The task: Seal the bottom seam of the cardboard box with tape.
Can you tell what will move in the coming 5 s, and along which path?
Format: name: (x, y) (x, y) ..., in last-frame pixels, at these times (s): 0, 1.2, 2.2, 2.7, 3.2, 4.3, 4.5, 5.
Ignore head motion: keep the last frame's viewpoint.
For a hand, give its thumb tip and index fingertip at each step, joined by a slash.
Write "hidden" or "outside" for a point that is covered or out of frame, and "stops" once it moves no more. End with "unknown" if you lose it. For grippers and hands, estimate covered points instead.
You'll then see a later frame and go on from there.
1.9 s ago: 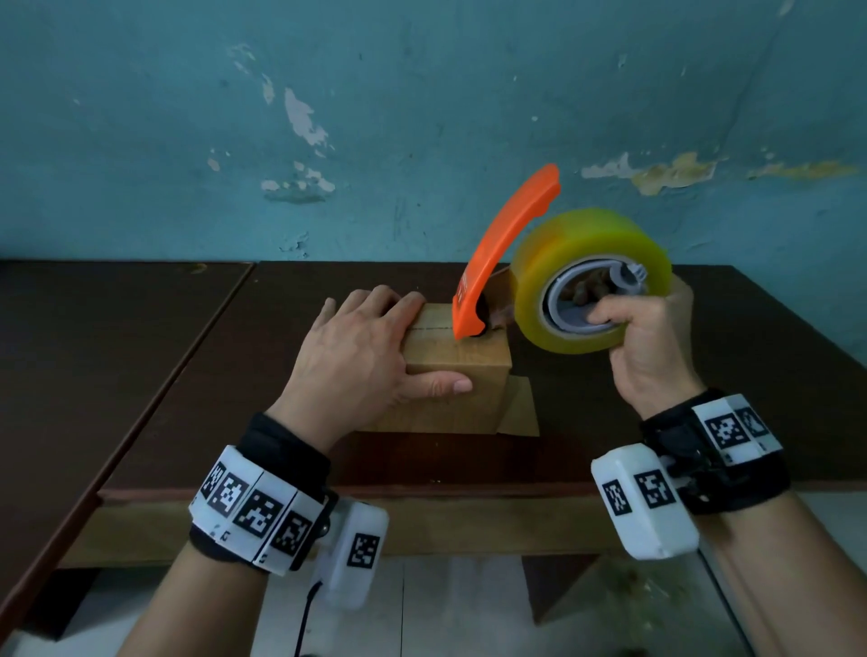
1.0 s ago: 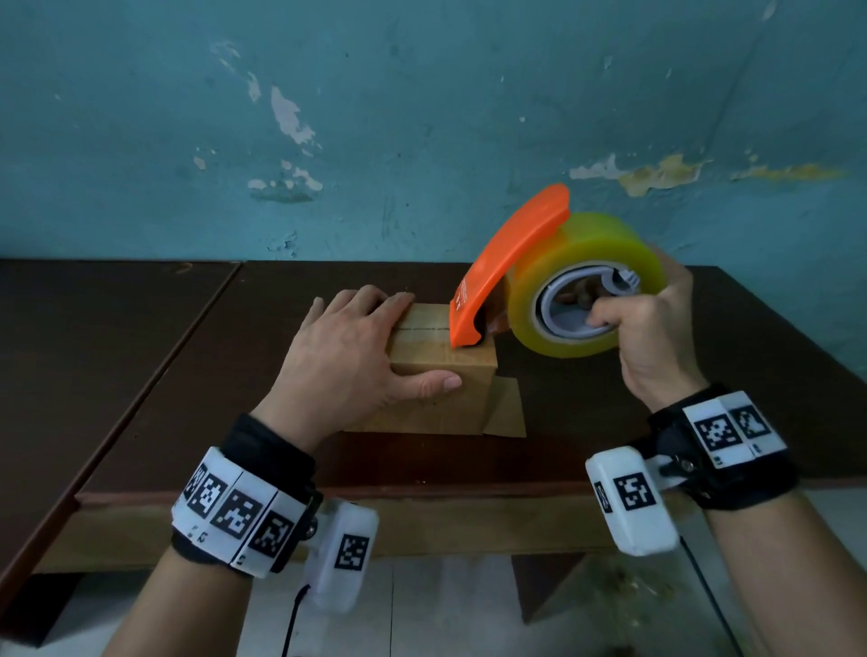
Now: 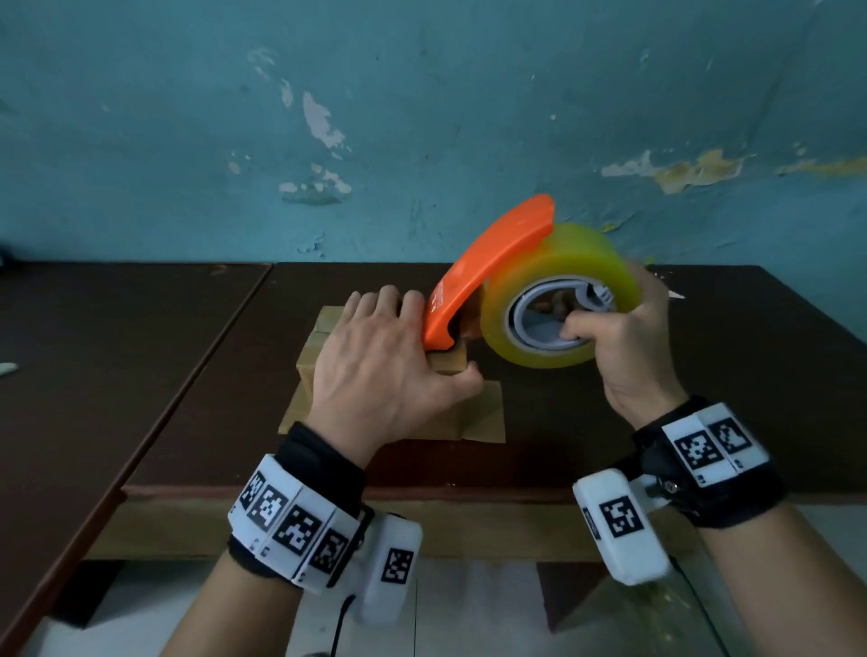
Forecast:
orange tape dispenser with tape roll: (539, 284) (589, 309) (619, 320) (636, 328) (633, 336) (584, 357) (630, 317) (616, 336)
left hand: (479, 359)/(418, 338) (478, 362)/(418, 320) (477, 361)/(420, 319) (479, 361)/(421, 316) (479, 362)/(419, 319) (477, 367)/(419, 310) stops
right hand: (561, 327)/(560, 290) (605, 346)/(605, 311) (624, 356)/(627, 324) (638, 367)/(640, 329) (641, 370)/(639, 326) (622, 376)/(637, 359) (647, 342)/(656, 311) (623, 331)/(674, 327)

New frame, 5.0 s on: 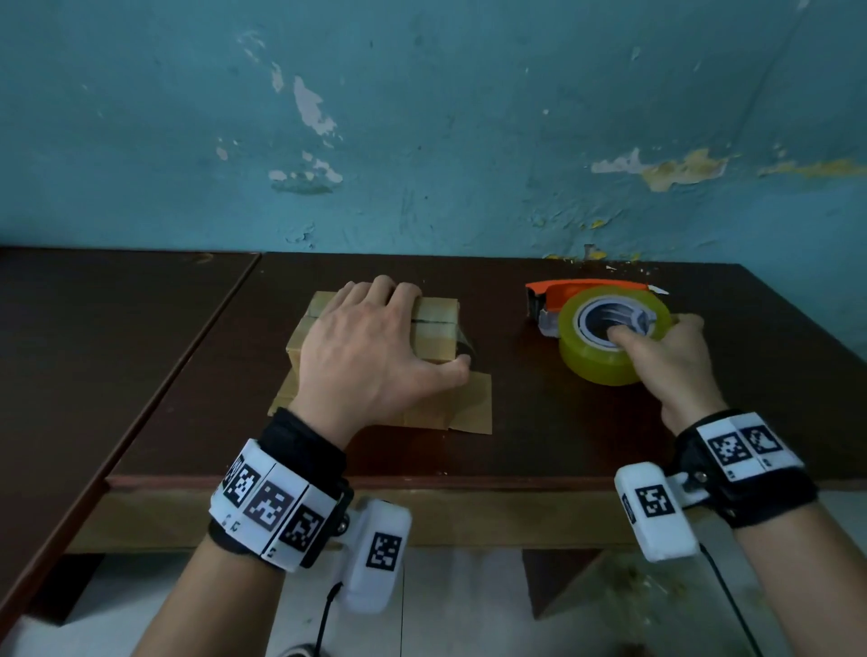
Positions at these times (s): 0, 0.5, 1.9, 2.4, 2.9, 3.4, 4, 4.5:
small cardboard box: (377, 355) (376, 355) (376, 354) (376, 353) (375, 354) (373, 353) (405, 335) (399, 328)
left hand: (474, 356)/(415, 301) (474, 358)/(415, 301) (474, 357)/(414, 302) (470, 352)/(415, 303) (473, 355)/(415, 302) (469, 357)/(419, 292) (421, 348)/(450, 299) (376, 290)/(321, 278)
right hand: (610, 325)/(659, 321) (539, 315)/(561, 289) (460, 333)/(457, 358) (458, 345)/(456, 371) (455, 359)/(456, 363) (461, 362)/(466, 360) (543, 297)/(540, 302) (550, 296)/(548, 303)

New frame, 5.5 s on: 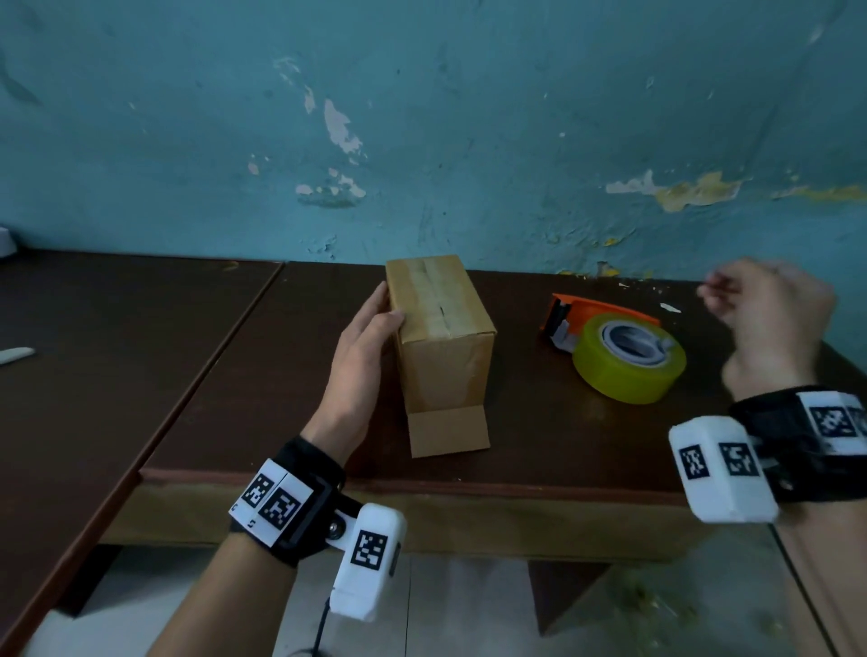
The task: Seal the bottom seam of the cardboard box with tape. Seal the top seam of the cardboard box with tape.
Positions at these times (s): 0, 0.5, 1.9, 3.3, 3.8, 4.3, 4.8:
orange tape dispenser with tape roll: (619, 350) (616, 349) (579, 274) (526, 315) (539, 325) (544, 342) (549, 338)
left hand: (397, 309)/(388, 281) (381, 298)/(383, 278) (363, 278)/(423, 332) (420, 337)/(445, 340) (419, 318)/(425, 340) (425, 340)/(437, 354) (421, 330)/(437, 348)
right hand: (725, 266)/(725, 258) (633, 336)/(648, 353) (619, 296)/(623, 229) (605, 226)/(549, 253) (576, 281)/(536, 295) (579, 295)/(556, 324) (578, 301)/(579, 326)

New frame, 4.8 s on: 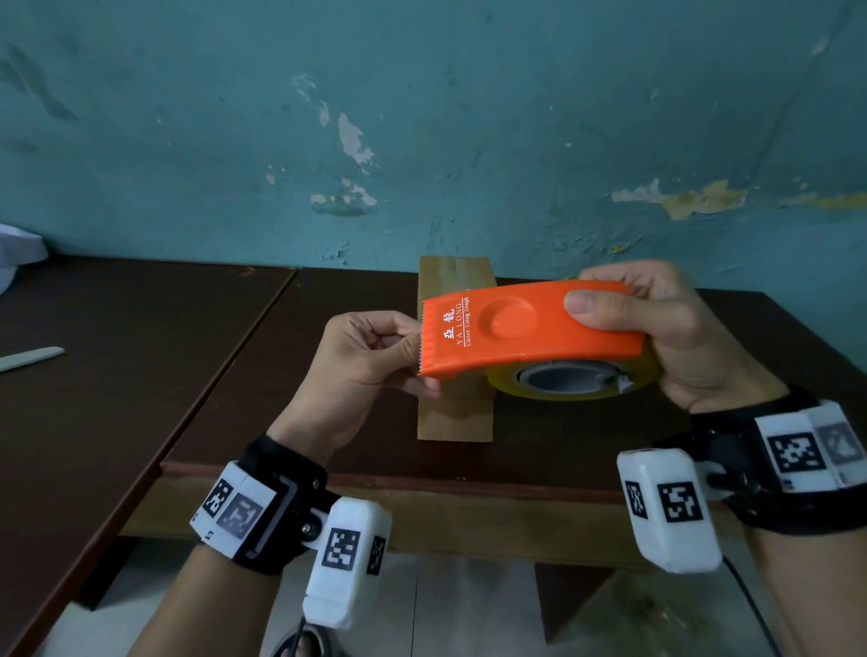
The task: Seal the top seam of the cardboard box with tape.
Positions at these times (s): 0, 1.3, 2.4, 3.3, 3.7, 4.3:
orange tape dispenser with tape roll: (546, 339) (641, 350) (632, 362) (628, 366) (637, 362) (634, 370)
left hand: (427, 332)/(442, 349) (370, 334)/(354, 346) (370, 332)/(353, 350) (374, 330)/(359, 350) (370, 330)/(356, 349) (355, 336)/(342, 355)
right hand: (575, 304)/(579, 329) (653, 322)/(645, 342) (639, 328)/(637, 356) (637, 325)/(624, 352) (648, 323)/(628, 351) (628, 333)/(628, 360)

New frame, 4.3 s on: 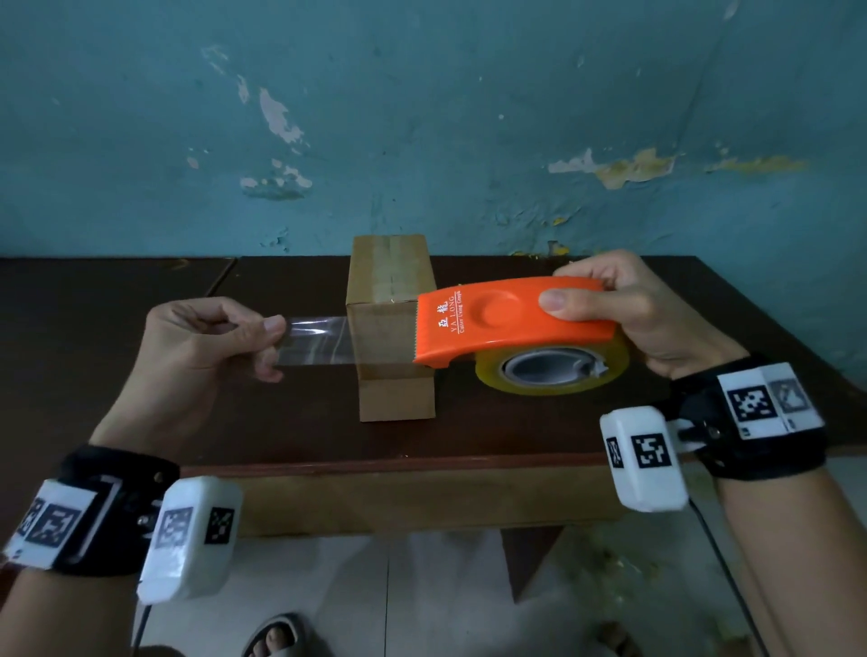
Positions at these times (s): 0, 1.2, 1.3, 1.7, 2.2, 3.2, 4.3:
orange tape dispenser with tape roll: (531, 333) (600, 329) (599, 329) (594, 321) (561, 368) (502, 342) (502, 342)
strip of clear tape: (345, 340) (454, 325) (456, 326) (407, 331) (421, 318) (433, 306) (364, 293)
left hand: (277, 322)/(264, 342) (429, 310)/(406, 324) (432, 313)/(409, 328) (398, 295)/(374, 310) (404, 288)/(384, 297) (413, 280)/(402, 296) (296, 254)/(277, 281)
right hand: (541, 299)/(551, 327) (563, 282)/(596, 302) (558, 281)/(595, 295) (564, 275)/(612, 312) (512, 366)/(558, 366) (451, 298)/(430, 310) (442, 303)/(440, 289)

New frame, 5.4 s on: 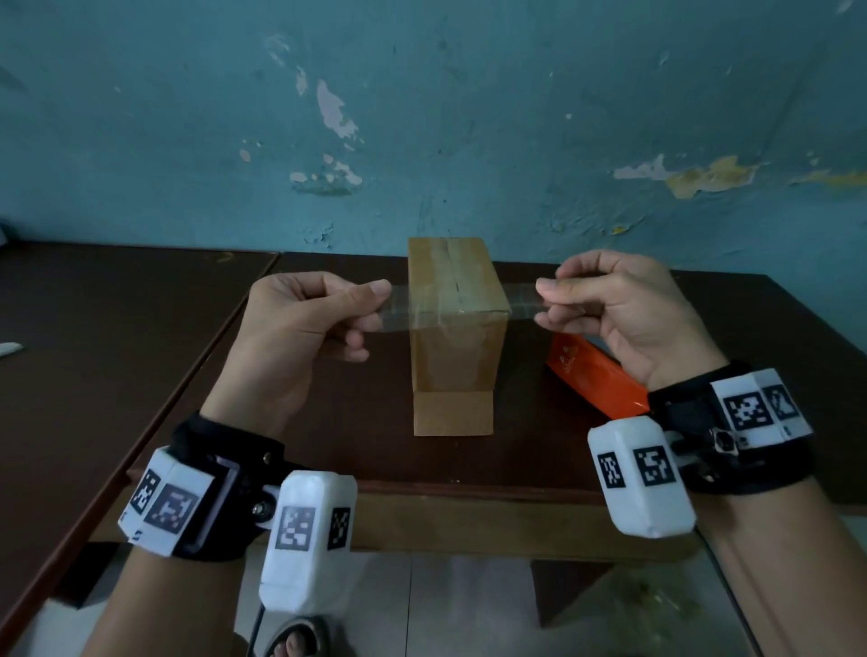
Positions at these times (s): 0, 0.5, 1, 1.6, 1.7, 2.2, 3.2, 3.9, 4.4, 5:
strip of clear tape: (458, 306) (453, 309) (451, 334) (456, 340) (457, 341) (458, 337) (459, 327) (456, 338) stops
left hand: (386, 287)/(368, 309) (381, 294)/(364, 318) (387, 323)/(376, 340) (413, 344)/(406, 357) (411, 344)/(407, 357) (413, 339)/(405, 346) (404, 319)/(418, 281) (432, 319)/(442, 301) (434, 357)/(441, 307) (403, 350)/(434, 307)
right hand: (537, 289)/(556, 275) (533, 292)/(553, 282) (519, 325)/(532, 314) (498, 342)/(503, 336) (496, 344)/(500, 341) (498, 363)/(493, 361) (530, 294)/(515, 263) (488, 330)/(480, 303) (487, 357)/(479, 308) (487, 350)/(478, 306)

